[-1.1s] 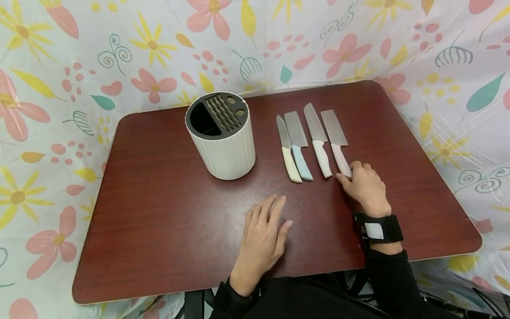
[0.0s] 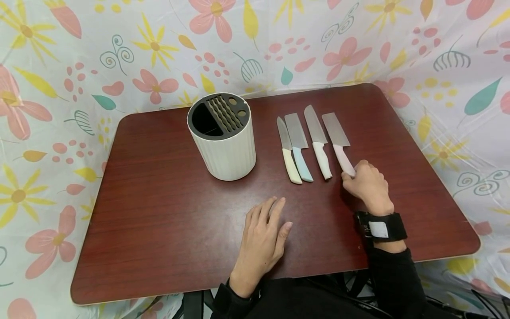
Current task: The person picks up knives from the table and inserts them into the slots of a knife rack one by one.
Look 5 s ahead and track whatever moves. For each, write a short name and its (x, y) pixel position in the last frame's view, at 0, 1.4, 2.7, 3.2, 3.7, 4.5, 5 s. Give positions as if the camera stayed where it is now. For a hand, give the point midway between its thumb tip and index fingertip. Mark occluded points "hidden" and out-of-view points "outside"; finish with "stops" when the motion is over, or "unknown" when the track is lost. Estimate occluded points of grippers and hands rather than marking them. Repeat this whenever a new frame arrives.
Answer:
pink-handled cleaver knife: (339, 145) (350, 122) (353, 115) (349, 117) (346, 119) (333, 131) (321, 139)
right hand: (359, 175) (381, 124) (385, 115) (385, 115) (383, 115) (370, 126) (355, 139)

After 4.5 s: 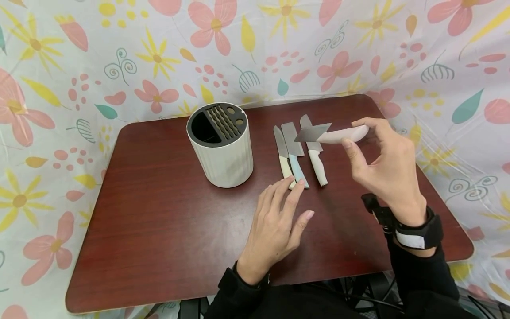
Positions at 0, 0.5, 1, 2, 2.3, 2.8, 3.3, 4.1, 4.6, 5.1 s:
pink-handled cleaver knife: (324, 136) (313, 144) (308, 153) (304, 161) (304, 164) (307, 167) (308, 174) (313, 178) (310, 182) (307, 183)
left hand: (316, 196) (318, 194) (324, 191) (330, 183) (332, 182) (334, 185) (333, 188) (326, 190) (321, 191) (321, 193)
right hand: (359, 132) (345, 143) (338, 151) (327, 162) (327, 167) (328, 171) (326, 176) (322, 182) (316, 185) (312, 186)

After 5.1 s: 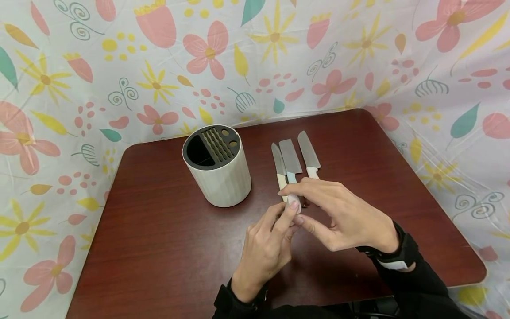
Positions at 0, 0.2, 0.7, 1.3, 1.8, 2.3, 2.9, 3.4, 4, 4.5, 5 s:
pink-handled cleaver knife: (292, 205) (291, 204) (288, 206) (282, 209) (273, 209) (269, 209) (265, 208) (261, 207) (248, 204) (221, 199) (207, 196)
left hand: (307, 214) (305, 213) (301, 211) (296, 210) (287, 210) (283, 209) (280, 208) (274, 208) (259, 201) (229, 194) (215, 191)
right hand: (296, 208) (294, 207) (294, 195) (287, 158) (264, 149) (248, 144) (236, 139) (234, 141) stops

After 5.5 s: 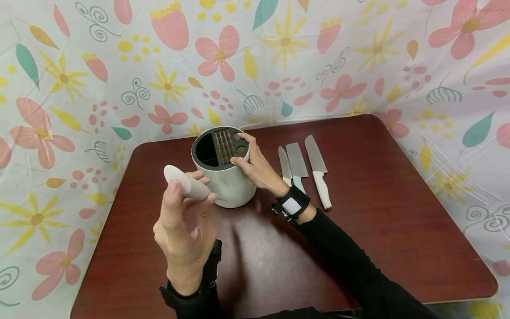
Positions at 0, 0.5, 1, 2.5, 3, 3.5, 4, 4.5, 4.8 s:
pink-handled cleaver knife: (204, 192) (198, 187) (193, 190) (200, 157) (201, 152) (202, 148) (203, 145) stops
white cylindrical knife rack with black slotted top: (225, 167) (224, 170) (222, 175) (223, 182) stops
left hand: (208, 191) (202, 190) (191, 197) (204, 150) (207, 144) (205, 139) (205, 136) (205, 131) (205, 131)
right hand: (243, 146) (242, 148) (241, 153) (241, 162) stops

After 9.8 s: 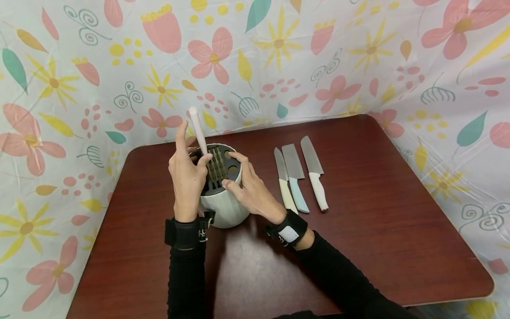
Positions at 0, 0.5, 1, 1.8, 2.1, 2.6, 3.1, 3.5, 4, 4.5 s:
left hand: (206, 138) (208, 140) (211, 140) (210, 135) (205, 132) (207, 130) (226, 150) (250, 178) (268, 200) (278, 215)
right hand: (234, 166) (234, 167) (234, 167) (236, 165) (240, 162) (259, 139) (276, 140) (285, 165) (286, 191) (286, 208)

